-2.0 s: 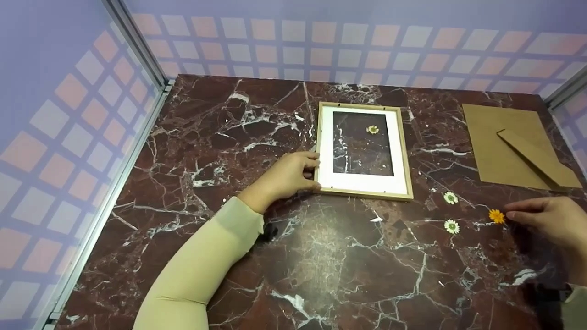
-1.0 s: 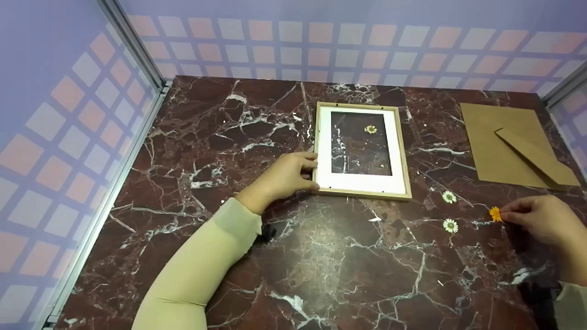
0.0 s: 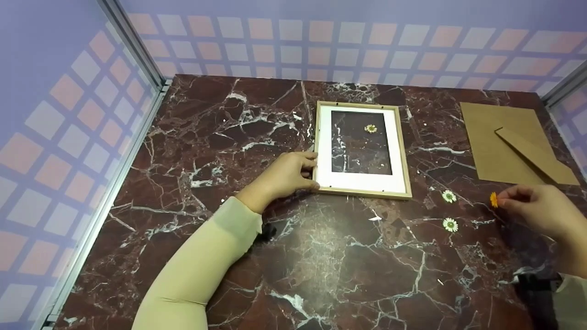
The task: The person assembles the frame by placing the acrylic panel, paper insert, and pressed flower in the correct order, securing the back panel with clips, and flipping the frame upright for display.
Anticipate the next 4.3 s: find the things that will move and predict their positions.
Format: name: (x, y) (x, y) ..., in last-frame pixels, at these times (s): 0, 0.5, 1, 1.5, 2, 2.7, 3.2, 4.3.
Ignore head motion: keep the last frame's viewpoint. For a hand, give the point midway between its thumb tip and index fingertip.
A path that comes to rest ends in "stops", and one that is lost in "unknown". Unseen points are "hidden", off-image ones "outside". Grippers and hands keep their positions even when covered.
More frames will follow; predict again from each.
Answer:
orange pressed flower: (493, 200) (468, 180) (430, 162) (396, 149) (377, 146) (371, 151) stops
right hand: (495, 196) (468, 177) (428, 161) (394, 148) (378, 145) (371, 148) (371, 148) (398, 150)

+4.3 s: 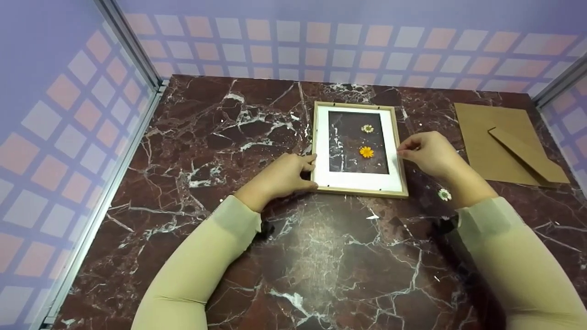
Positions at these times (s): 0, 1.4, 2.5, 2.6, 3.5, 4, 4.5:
right hand: (394, 150) (445, 167) (438, 186) (438, 187) (442, 187) stops

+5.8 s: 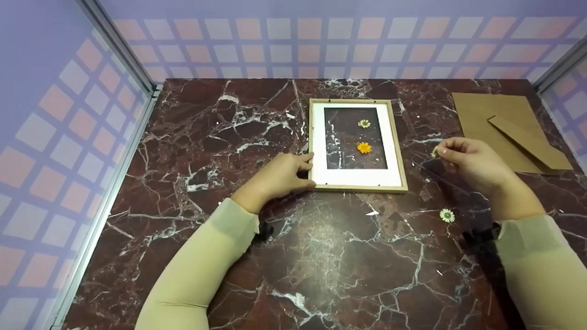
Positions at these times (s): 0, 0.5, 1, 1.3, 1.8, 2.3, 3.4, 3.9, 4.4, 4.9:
white pressed daisy: (437, 151) (397, 129) (357, 134) (345, 143) (339, 148) stops
right hand: (432, 149) (392, 128) (356, 130) (345, 139) (338, 142) (337, 143) (374, 128) (429, 137) (461, 165) (463, 199)

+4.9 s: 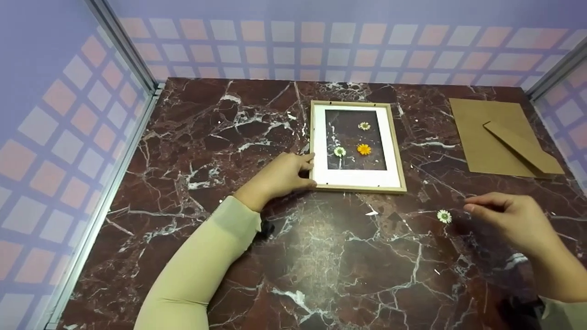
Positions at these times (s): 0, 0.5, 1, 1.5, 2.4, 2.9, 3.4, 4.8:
right hand: (461, 201) (449, 215) (444, 215) (443, 214) (444, 216) (446, 218) (442, 218) (438, 215)

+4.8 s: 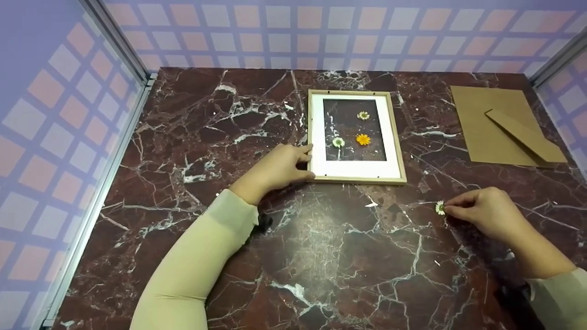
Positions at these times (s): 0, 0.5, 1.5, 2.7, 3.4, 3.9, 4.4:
white pressed daisy: (441, 208) (440, 207) (421, 150) (351, 109) (340, 119) stops
right hand: (439, 206) (441, 204) (420, 149) (349, 109) (340, 115) stops

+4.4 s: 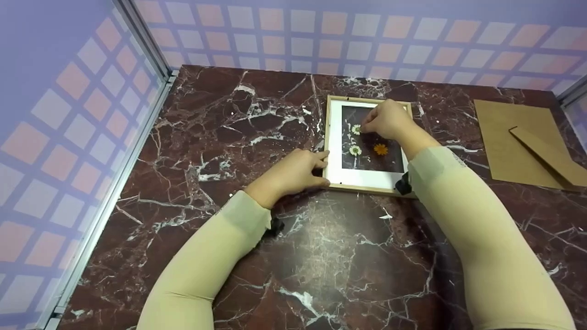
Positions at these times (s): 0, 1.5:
right hand: (358, 126) (413, 110)

